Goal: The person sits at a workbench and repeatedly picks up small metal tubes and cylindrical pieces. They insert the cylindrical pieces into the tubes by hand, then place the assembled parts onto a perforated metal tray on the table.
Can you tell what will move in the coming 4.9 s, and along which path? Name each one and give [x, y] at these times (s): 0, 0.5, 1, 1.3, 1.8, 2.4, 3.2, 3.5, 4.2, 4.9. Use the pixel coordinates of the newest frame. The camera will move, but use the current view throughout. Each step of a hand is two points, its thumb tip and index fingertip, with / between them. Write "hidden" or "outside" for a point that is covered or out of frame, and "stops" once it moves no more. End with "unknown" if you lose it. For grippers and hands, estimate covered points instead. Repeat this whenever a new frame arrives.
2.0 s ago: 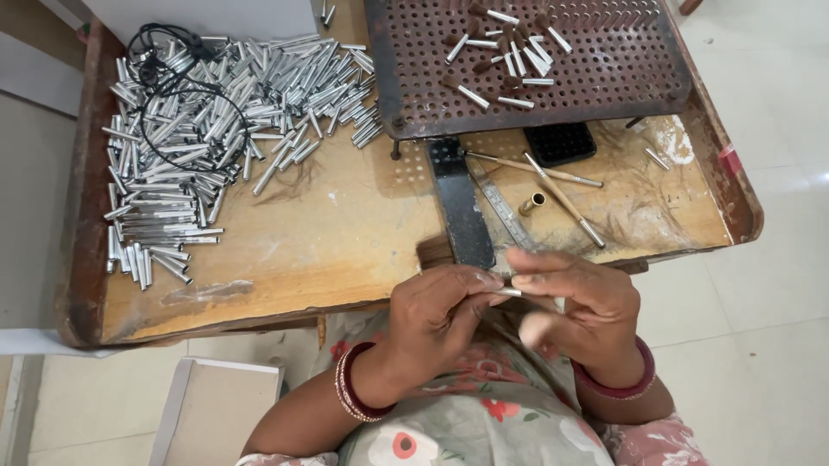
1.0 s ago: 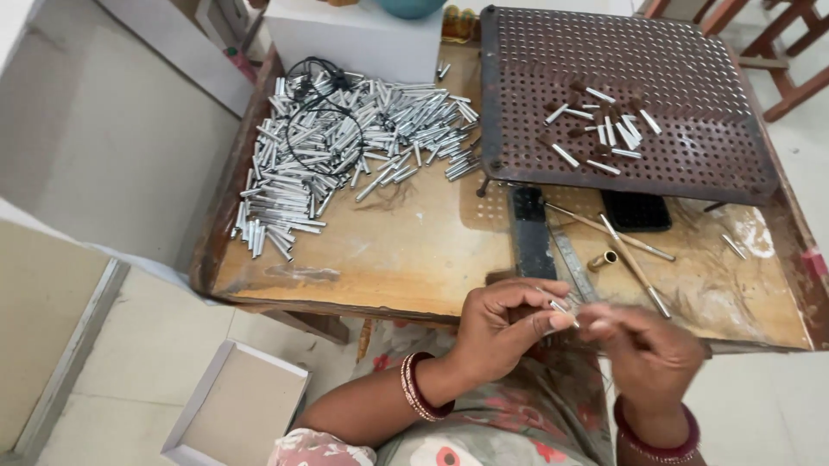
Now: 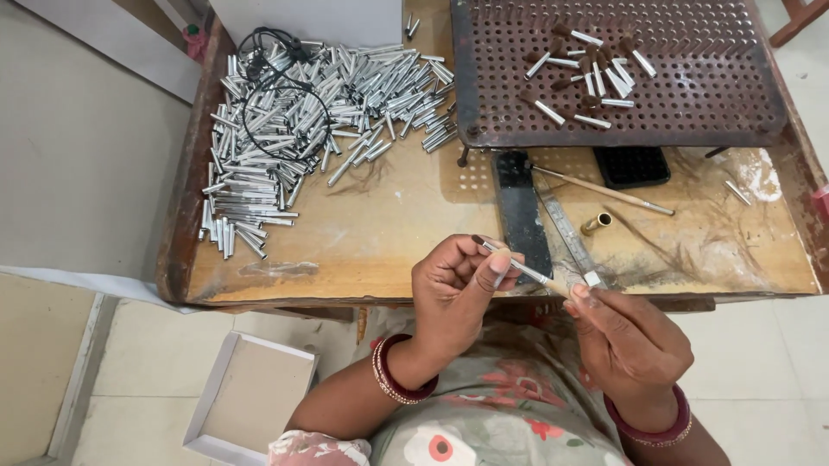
silver metal tube (brush ferrule): [497, 254] [551, 306] [557, 329] [562, 334] [572, 345] [608, 324] hidden hidden hidden [546, 74]
thick wooden stick with metal ends: [567, 293] [627, 227] stops
small tuft of brown bristles: hidden hidden hidden hidden hidden hidden hidden hidden [491, 283] [533, 301]
left hand: [496, 259]/[498, 257] [551, 307]/[553, 300] [533, 305]/[537, 309] [534, 315]/[545, 313] [570, 349]/[572, 329] [573, 379]/[549, 350] [497, 298]/[490, 258] [503, 295]/[485, 239] [488, 295]/[485, 276] [527, 294]/[519, 299]
right hand: [576, 300]/[584, 290] [569, 333]/[578, 299] [561, 335]/[579, 322] [562, 341]/[580, 328] [569, 353]/[599, 344] [617, 326]/[613, 318] [543, 289]/[547, 271] [519, 291]/[523, 272] [503, 282]/[512, 279] [542, 308]/[558, 309]

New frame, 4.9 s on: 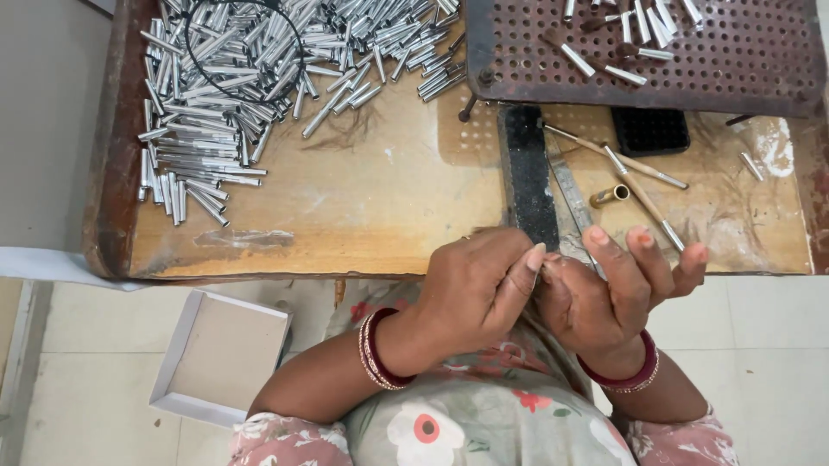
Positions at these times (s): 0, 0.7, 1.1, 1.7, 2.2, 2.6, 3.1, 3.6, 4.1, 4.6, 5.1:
small brass cylinder cup: [610, 195] [610, 195] [610, 195] [630, 191] [631, 183] [615, 188] [631, 190] [623, 182] [616, 188] [628, 190] [628, 190]
small tuft of brown bristles: [544, 265] [572, 264] [601, 263] [636, 186] [639, 179] [621, 182] [635, 185] [627, 178] [619, 185] [635, 239] [610, 255]
left hand: [541, 259]/[529, 263] [548, 256]/[539, 265] [562, 249]/[555, 261] [610, 194]/[651, 133] [604, 206]/[646, 93] [507, 195]/[479, 215] [501, 190]/[486, 177] [499, 187]/[487, 178] [530, 207]/[516, 194] [614, 235]/[612, 218] [606, 255]/[594, 265]
right hand: [552, 273]/[567, 273] [587, 286]/[615, 235] [638, 259]/[630, 252] [645, 182]/[648, 183] [604, 229]/[663, 156] [599, 194]/[630, 180] [604, 187]/[631, 179] [590, 195]/[621, 182] [612, 184]/[627, 184] [678, 249]/[665, 235] [618, 271]/[626, 252]

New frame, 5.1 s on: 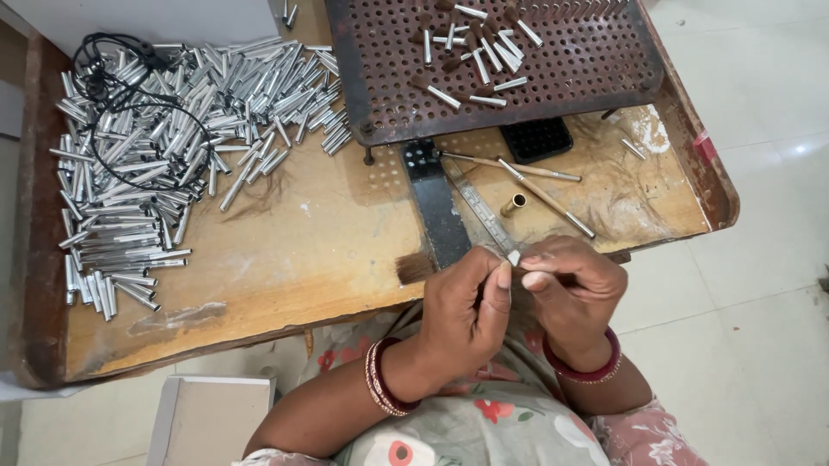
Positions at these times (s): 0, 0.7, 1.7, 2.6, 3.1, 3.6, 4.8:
silver metal tube (brush ferrule): hidden hidden hidden [492, 300] [481, 300] [481, 303] [411, 253]
thick wooden stick with metal ends: [547, 198] [547, 198] [547, 198] [547, 198] [547, 198] [547, 198] [511, 290]
small tuft of brown bristles: [517, 267] [485, 282] [500, 277] [511, 300] [510, 303] [507, 297] hidden
left hand: [506, 269]/[502, 280] [472, 285]/[476, 295] [464, 266]/[476, 247] [478, 301]/[471, 287] [466, 303]/[464, 292] [476, 308]/[468, 297] [407, 260]/[409, 252]
right hand: [529, 279]/[535, 260] [483, 293]/[492, 273] [529, 274]/[528, 259] [523, 294]/[525, 285] [495, 369]/[503, 274] [524, 379]/[520, 268] [503, 288]/[510, 281]

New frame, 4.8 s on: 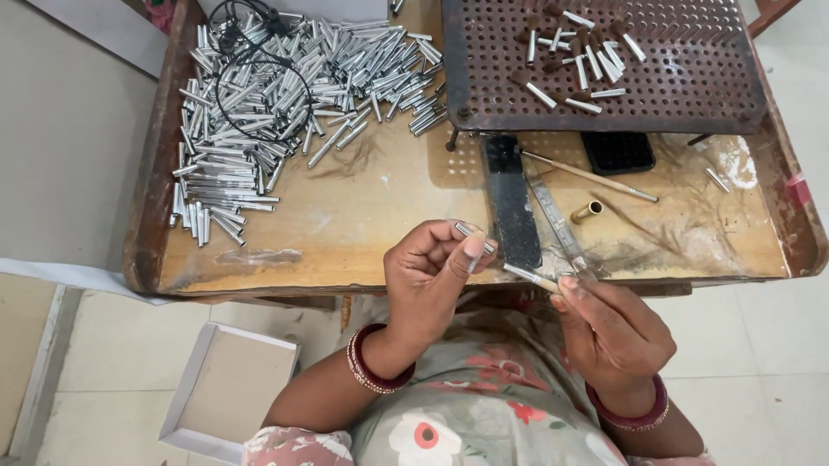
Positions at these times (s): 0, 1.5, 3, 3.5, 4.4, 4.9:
silver metal tube (brush ferrule): [474, 238] [530, 315] [591, 307] [608, 228] hidden hidden
thick wooden stick with metal ends: [567, 291] [602, 230] stops
small tuft of brown bristles: hidden hidden [580, 285] [592, 209] hidden hidden
thick bundle of brown bristles: [477, 255] [477, 255] [477, 255] [473, 256] [466, 258] [483, 272]
left hand: [470, 244]/[471, 237] [511, 285]/[513, 292] [552, 354]/[532, 333] [493, 275]/[492, 265] [425, 256]/[402, 216] [452, 263]/[451, 240]
right hand: [559, 289]/[569, 282] [536, 327]/[548, 311] [600, 311]/[598, 301] [627, 229]/[639, 222] [472, 272]/[475, 252] [492, 273]/[504, 269]

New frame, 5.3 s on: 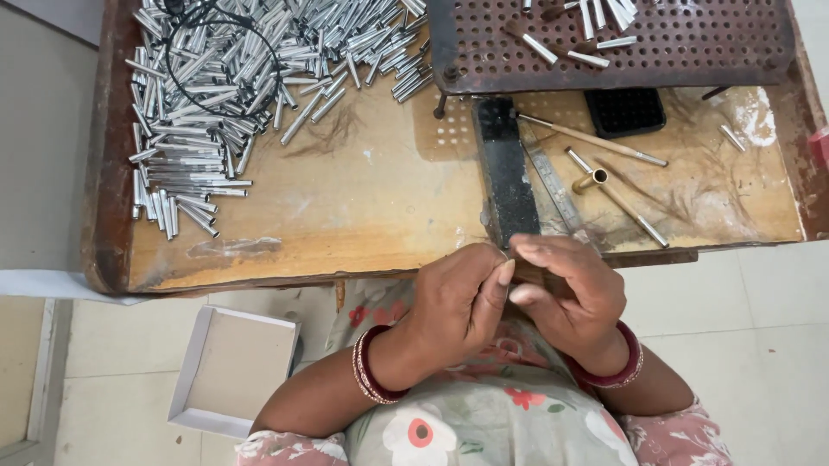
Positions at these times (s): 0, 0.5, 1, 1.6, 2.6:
thick bundle of brown bristles: [510, 264] [447, 129] [486, 126] stops
left hand: [508, 268]/[503, 274] [433, 120]/[424, 143] [443, 122]/[421, 102] [411, 193]/[395, 167] [405, 206]/[398, 199]
right hand: [511, 289]/[531, 252] [792, 232]/[803, 224] [615, 238]/[624, 208] [673, 184]/[683, 170] [693, 179]/[706, 179]

